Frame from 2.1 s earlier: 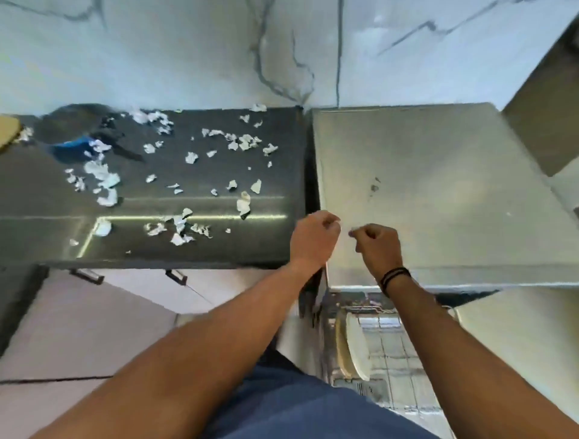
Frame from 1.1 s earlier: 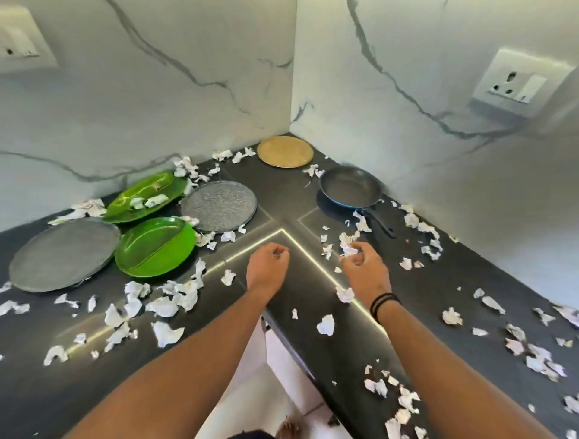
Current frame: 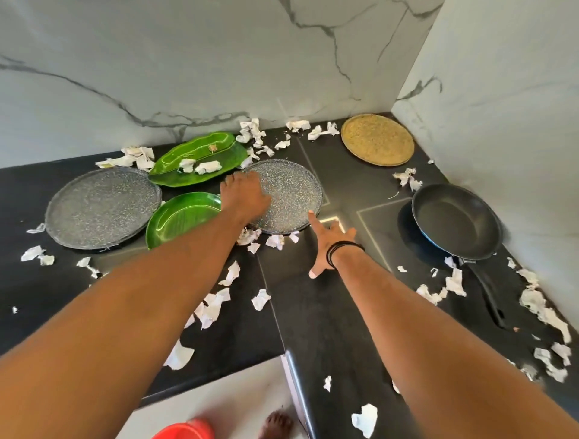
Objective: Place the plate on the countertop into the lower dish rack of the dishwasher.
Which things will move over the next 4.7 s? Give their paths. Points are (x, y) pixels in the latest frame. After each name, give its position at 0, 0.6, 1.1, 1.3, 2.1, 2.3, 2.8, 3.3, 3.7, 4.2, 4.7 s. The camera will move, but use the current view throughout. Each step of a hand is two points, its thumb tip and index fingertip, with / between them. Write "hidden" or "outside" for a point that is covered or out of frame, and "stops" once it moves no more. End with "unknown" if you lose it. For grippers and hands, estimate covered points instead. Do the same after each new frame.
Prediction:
dark grey speckled plate: (281, 196) (300, 191) (349, 183) (390, 187) outside hidden hidden hidden outside outside outside
left hand: (264, 196)/(250, 182) (274, 172)/(263, 169) (329, 163)/(325, 147) (366, 164)/(363, 148) outside outside unknown
right hand: (310, 278)/(310, 211) (313, 278)/(338, 212) (341, 245)/(393, 232) (416, 230)/(440, 237) outside unknown

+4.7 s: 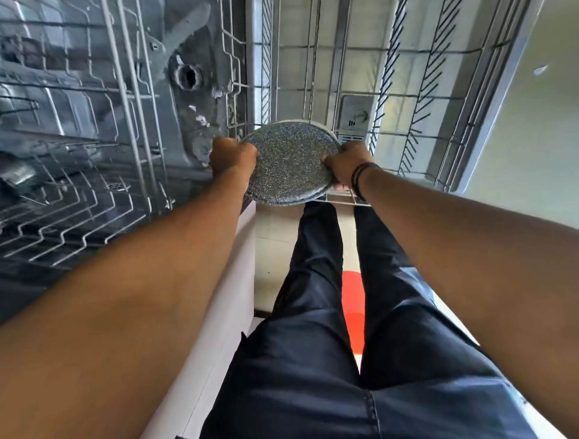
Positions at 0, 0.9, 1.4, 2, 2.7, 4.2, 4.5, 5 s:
dark grey speckled plate: (289, 164) (294, 157) (295, 155) (300, 140) (291, 136) hidden hidden hidden
left hand: (252, 150)/(241, 146) (258, 142)/(251, 140) (259, 136)/(249, 136) (271, 131)/(253, 130) (271, 140)/(251, 140) outside outside outside
right hand: (317, 157)/(328, 159) (330, 152)/(336, 155) (323, 143)/(332, 151) (341, 140)/(342, 139) (327, 141)/(333, 134) outside outside outside

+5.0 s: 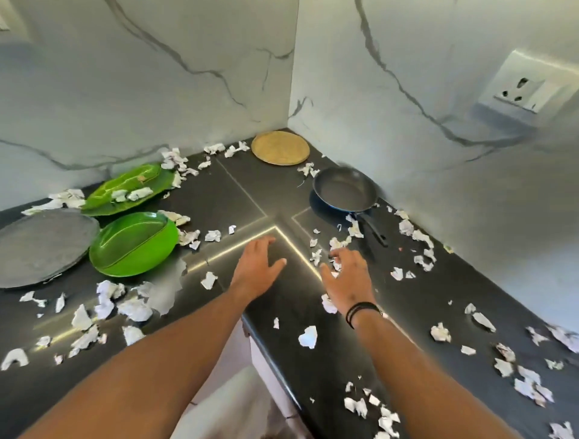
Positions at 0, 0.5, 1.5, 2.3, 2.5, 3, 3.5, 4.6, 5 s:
tan speckled plate: (280, 148) (280, 148) (284, 147) (295, 161) (297, 176) (323, 222) (372, 266) outside outside
left hand: (283, 261)/(272, 240) (280, 211)/(266, 189) (273, 178)/(262, 153) (264, 170)/(262, 166) (269, 181)/(265, 181) (281, 219)/(284, 226) (314, 254)/(319, 260) outside outside
right hand: (324, 265)/(328, 256) (292, 212)/(296, 204) (276, 158)/(275, 158) (294, 172)/(291, 178) (304, 183)/(302, 192) (349, 236)/(342, 237) (474, 273)/(442, 281) outside unknown

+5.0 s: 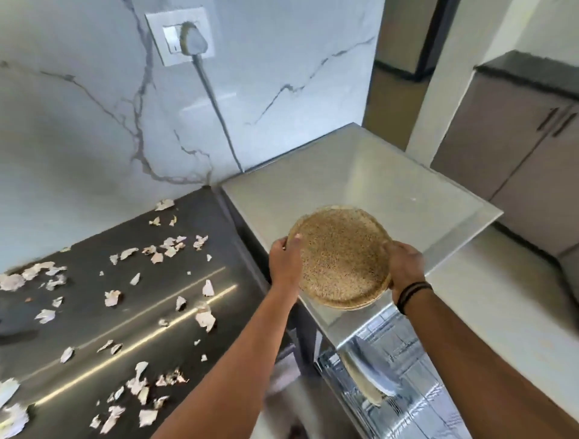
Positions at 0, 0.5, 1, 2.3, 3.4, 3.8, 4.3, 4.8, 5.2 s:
tan speckled plate: (341, 257) (496, 311) (419, 372) (358, 367) (366, 363) (378, 357) stops
left hand: (298, 238)/(301, 244) (475, 263)/(454, 274) (412, 341)/(416, 336) (364, 338)/(359, 327) (363, 344)/(360, 330) (392, 354)/(385, 342) (429, 350)/(431, 356) (382, 294)/(386, 289) (245, 286)/(245, 278)
right hand: (381, 242)/(379, 243) outside (483, 405)/(487, 398) (398, 378)/(397, 384) (398, 382)/(400, 383) (417, 383)/(417, 389) (464, 365)/(464, 377) (402, 295)/(403, 304) (261, 279)/(261, 280)

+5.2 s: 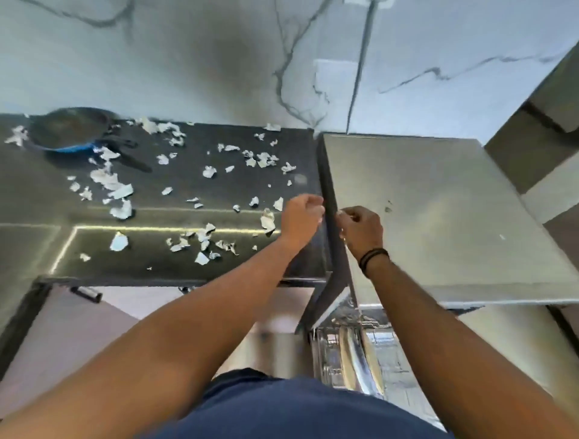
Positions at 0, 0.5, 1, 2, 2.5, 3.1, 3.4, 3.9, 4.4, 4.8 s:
grey speckled plate: hidden outside outside outside outside outside outside outside (112, 180) (309, 188)
left hand: (321, 212)/(324, 206) (170, 215)/(171, 208) (67, 248)/(62, 239) outside outside outside outside outside (54, 215)/(59, 219) (259, 200)/(263, 204)
right hand: (338, 213)/(337, 215) (202, 196)/(203, 195) (116, 207)/(119, 206) outside outside outside outside outside (167, 167)/(166, 155) (349, 183)/(351, 180)

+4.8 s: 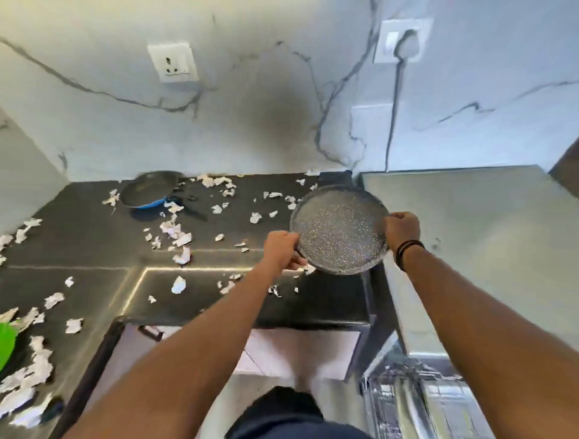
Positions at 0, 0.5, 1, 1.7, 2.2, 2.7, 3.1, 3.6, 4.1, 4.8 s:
grey speckled plate: (340, 230) outside outside (424, 428) (415, 421) (416, 423) (424, 422) (428, 421) (433, 422) (433, 422)
left hand: (293, 244)/(297, 248) (537, 302)/(532, 305) outside/(576, 438) (447, 403)/(447, 398) (435, 389)/(426, 380) (437, 388)/(427, 374) (436, 389)/(427, 376) (441, 389)/(432, 378) (502, 432)/(483, 432) (578, 316)/(559, 300)
right hand: (380, 222)/(383, 218) outside outside outside outside outside outside outside outside outside

